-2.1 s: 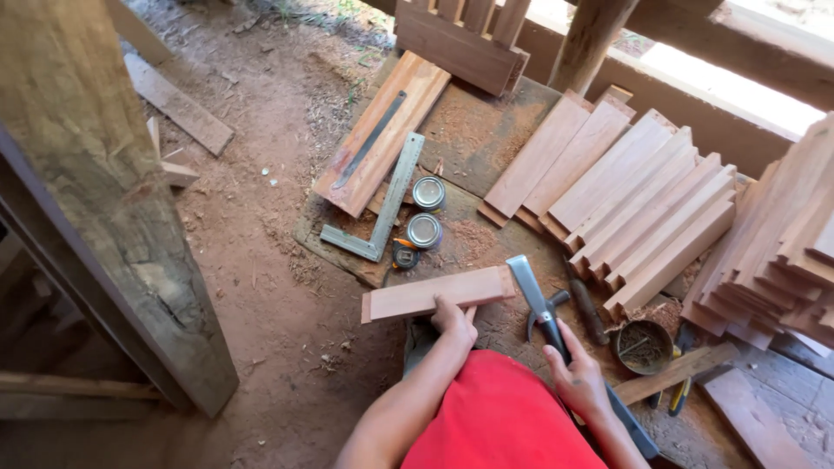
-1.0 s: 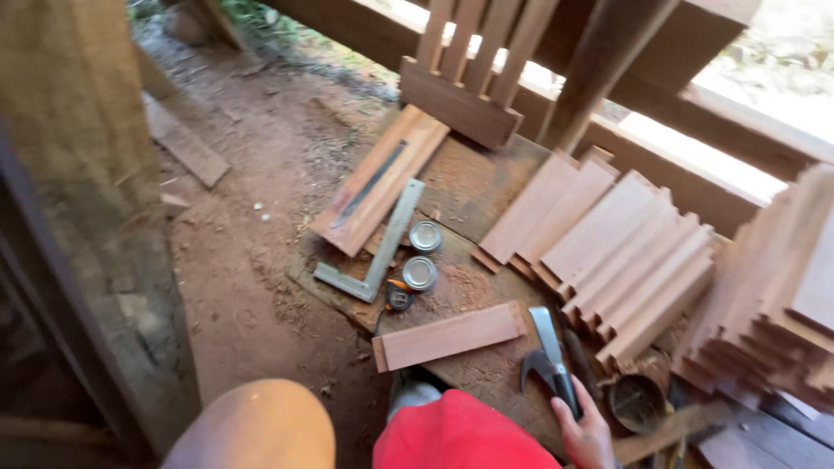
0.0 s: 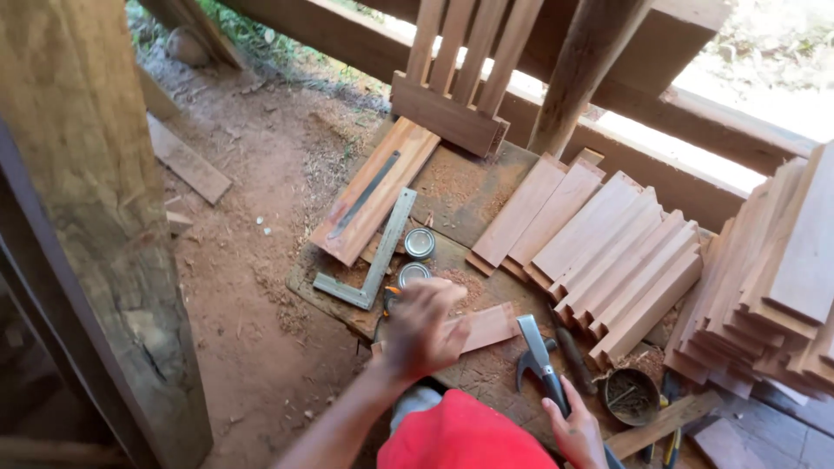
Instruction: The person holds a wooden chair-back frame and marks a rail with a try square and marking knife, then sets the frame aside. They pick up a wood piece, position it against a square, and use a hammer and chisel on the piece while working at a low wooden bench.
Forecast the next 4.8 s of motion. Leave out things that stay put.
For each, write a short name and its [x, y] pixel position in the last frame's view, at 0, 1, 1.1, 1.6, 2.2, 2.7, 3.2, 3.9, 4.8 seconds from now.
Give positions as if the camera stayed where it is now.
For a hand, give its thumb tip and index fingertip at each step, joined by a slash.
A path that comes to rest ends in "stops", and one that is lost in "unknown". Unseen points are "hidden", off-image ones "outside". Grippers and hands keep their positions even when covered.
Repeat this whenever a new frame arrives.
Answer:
wooden rail with tenon ends: [472, 331] [443, 375] [444, 377] [437, 367] [441, 360] stops
black-handled chisel: [543, 365] [530, 380] [531, 382] [547, 369] [491, 374] [473, 303] [483, 316] [481, 314] [489, 327]
claw hammer: [537, 375] [537, 375] [537, 375] [537, 375] [537, 375] [580, 424] [571, 407] [527, 352] [577, 366]
left hand: [466, 330]/[453, 305] [434, 405]/[426, 371] [434, 405]/[427, 371] [441, 390]/[419, 349] [493, 358]/[496, 350] [500, 308]/[493, 299] [504, 318]/[497, 318] [499, 322]/[497, 315] [505, 332]/[504, 329]
right hand: [548, 403]/[565, 380] [546, 425]/[552, 388] [547, 425]/[552, 389] [559, 416]/[570, 385] [555, 394]/[545, 397] [577, 430]/[587, 413] [567, 422]/[580, 386] [538, 382]/[542, 337] [578, 408]/[598, 353]

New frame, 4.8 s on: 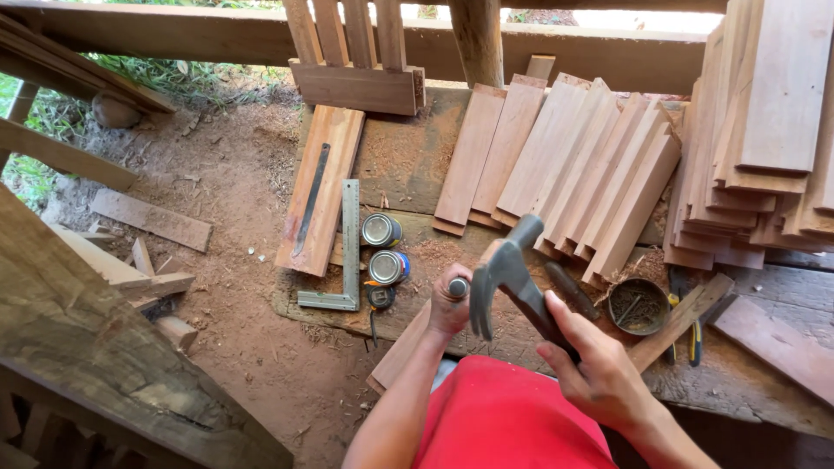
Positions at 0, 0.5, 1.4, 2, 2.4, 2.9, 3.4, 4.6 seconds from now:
wooden rail with tenon ends: [417, 336] [417, 336] [417, 336] [417, 336] [417, 336] [419, 325] [426, 327] [427, 321]
black-handled chisel: [457, 288] [444, 274] [463, 284] [459, 293] [477, 310] [500, 327] [511, 327] [502, 319]
claw hammer: [537, 310] [523, 315] [507, 321] [585, 355] [512, 324] stops
left hand: [476, 287]/[472, 285] [467, 269]/[462, 269] [484, 282]/[480, 280] [476, 288]/[469, 290] [475, 321]/[458, 290] [435, 342]/[416, 301] [434, 348]/[423, 306] [435, 349]/[426, 307]
right hand: [543, 353]/[550, 294] [534, 345]/[534, 299] [528, 353]/[523, 308] [556, 342]/[559, 315] [489, 320]/[485, 298] [521, 365]/[518, 341] [531, 358]/[527, 332] [517, 352]/[512, 325]

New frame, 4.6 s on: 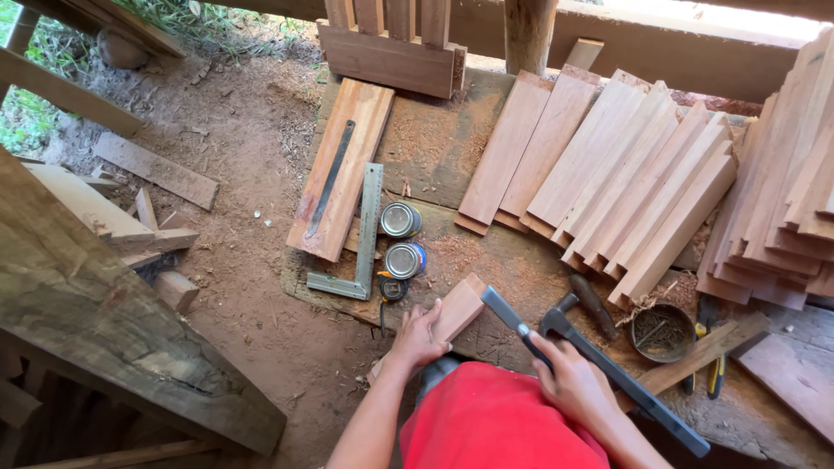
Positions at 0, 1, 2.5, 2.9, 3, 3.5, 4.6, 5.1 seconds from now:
wooden rail with tenon ends: [440, 320] [384, 293] [442, 135] stops
wooden rail with tenon ends: [504, 151] [504, 151] [478, 164] [451, 296] [450, 309] [440, 309] [427, 307] [427, 307]
black-handled chisel: [521, 328] [552, 312] hidden hidden hidden [551, 308] [437, 276] [517, 313]
claw hammer: [612, 371] [612, 371] [612, 371] [612, 371] [612, 371] [612, 371] [568, 348] [588, 417]
left hand: [446, 348]/[438, 303] [402, 310]/[393, 258] [472, 186]/[464, 180] [440, 301]/[436, 277] [443, 315]/[441, 292] [445, 331]/[433, 298] [460, 270]/[458, 269] [478, 315]/[471, 274]
right hand: [536, 364]/[532, 334] [567, 356]/[575, 330] unknown

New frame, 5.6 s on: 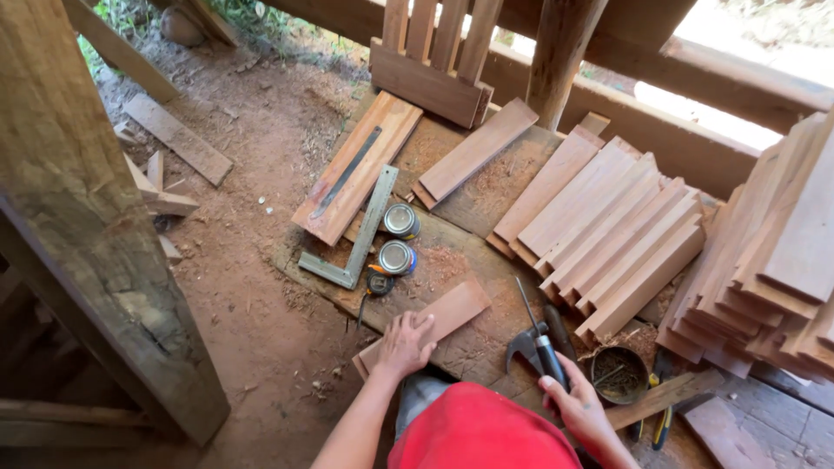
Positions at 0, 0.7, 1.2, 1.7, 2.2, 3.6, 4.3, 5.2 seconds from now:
wooden rail with tenon ends: [425, 327] [414, 345] [414, 346] [415, 344] [415, 344] [417, 334] [417, 331] [425, 315]
black-handled chisel: [540, 336] [521, 363] [523, 353] [522, 352] [510, 363] [501, 338] [502, 336] [535, 301]
left hand: [431, 343]/[431, 317] [434, 356]/[434, 315] [436, 355]/[434, 315] [436, 355]/[433, 314] [434, 357]/[434, 315] [434, 344]/[431, 306] [435, 343]/[431, 305] [437, 336]/[409, 286]
right hand: [546, 382]/[549, 353] [539, 401]/[539, 370] [545, 384]/[541, 358] [543, 380]/[537, 355] [523, 406]/[524, 374] [510, 371]/[510, 347] [512, 372]/[512, 345] [539, 343]/[544, 307]

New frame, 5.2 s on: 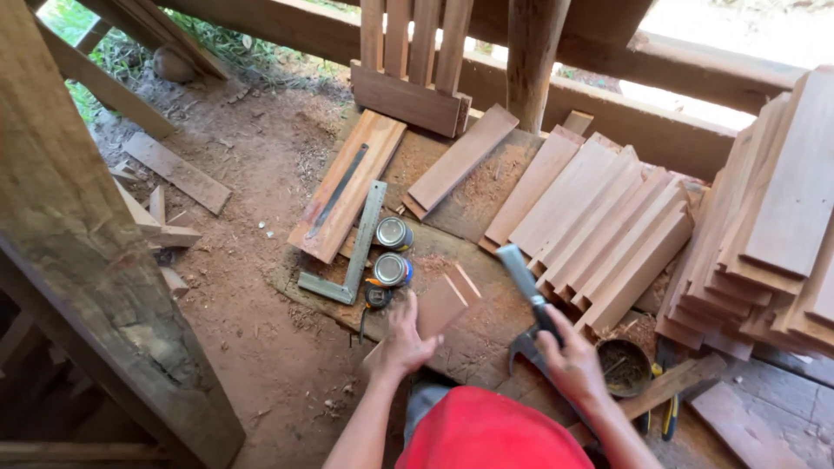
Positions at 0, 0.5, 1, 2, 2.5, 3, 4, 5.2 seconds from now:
wooden rail with tenon ends: [425, 317] [427, 332] [437, 330] [437, 326] [412, 334] stops
black-handled chisel: [534, 296] [526, 334] [540, 337] [553, 332] [412, 308] [466, 274] [461, 297] [453, 282]
claw hammer: [545, 369] [545, 369] [545, 369] [545, 369] [578, 387] [558, 396] [509, 339] [542, 334]
left hand: [439, 337]/[409, 288] [395, 328]/[416, 338] [454, 341]/[445, 302] [465, 334]/[450, 296] [440, 298]/[438, 306] [492, 273]/[478, 282] [491, 293]/[482, 299] [477, 275]/[468, 282]
right hand: [541, 338]/[545, 302] [539, 371]/[544, 339] [553, 372]/[556, 345] [572, 376]/[564, 345] [569, 395]/[584, 374] [559, 411]/[571, 391] [517, 364]/[521, 319] [542, 365]/[554, 320]

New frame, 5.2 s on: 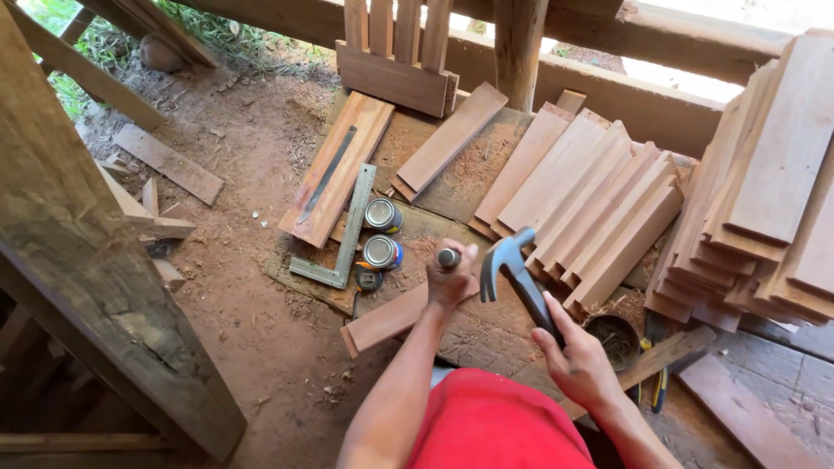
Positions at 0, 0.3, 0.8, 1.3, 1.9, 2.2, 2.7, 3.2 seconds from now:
black-handled chisel: [448, 259] [465, 274] [461, 288] [480, 310] [522, 330] [505, 321] stops
claw hammer: [534, 302] [558, 304] [520, 319] [551, 364] [554, 378] stops
left hand: [471, 252]/[463, 259] [486, 270]/[475, 282] [488, 292]/[485, 285] [498, 300]/[494, 299] [446, 337]/[425, 296] [435, 319]/[423, 286] stops
right hand: [537, 336]/[548, 292] [556, 344]/[570, 290] [529, 353]/[537, 308] [539, 364]/[543, 345] [525, 362]/[526, 353] [522, 365]/[522, 328] [517, 359]/[518, 331] [510, 362]/[512, 335]

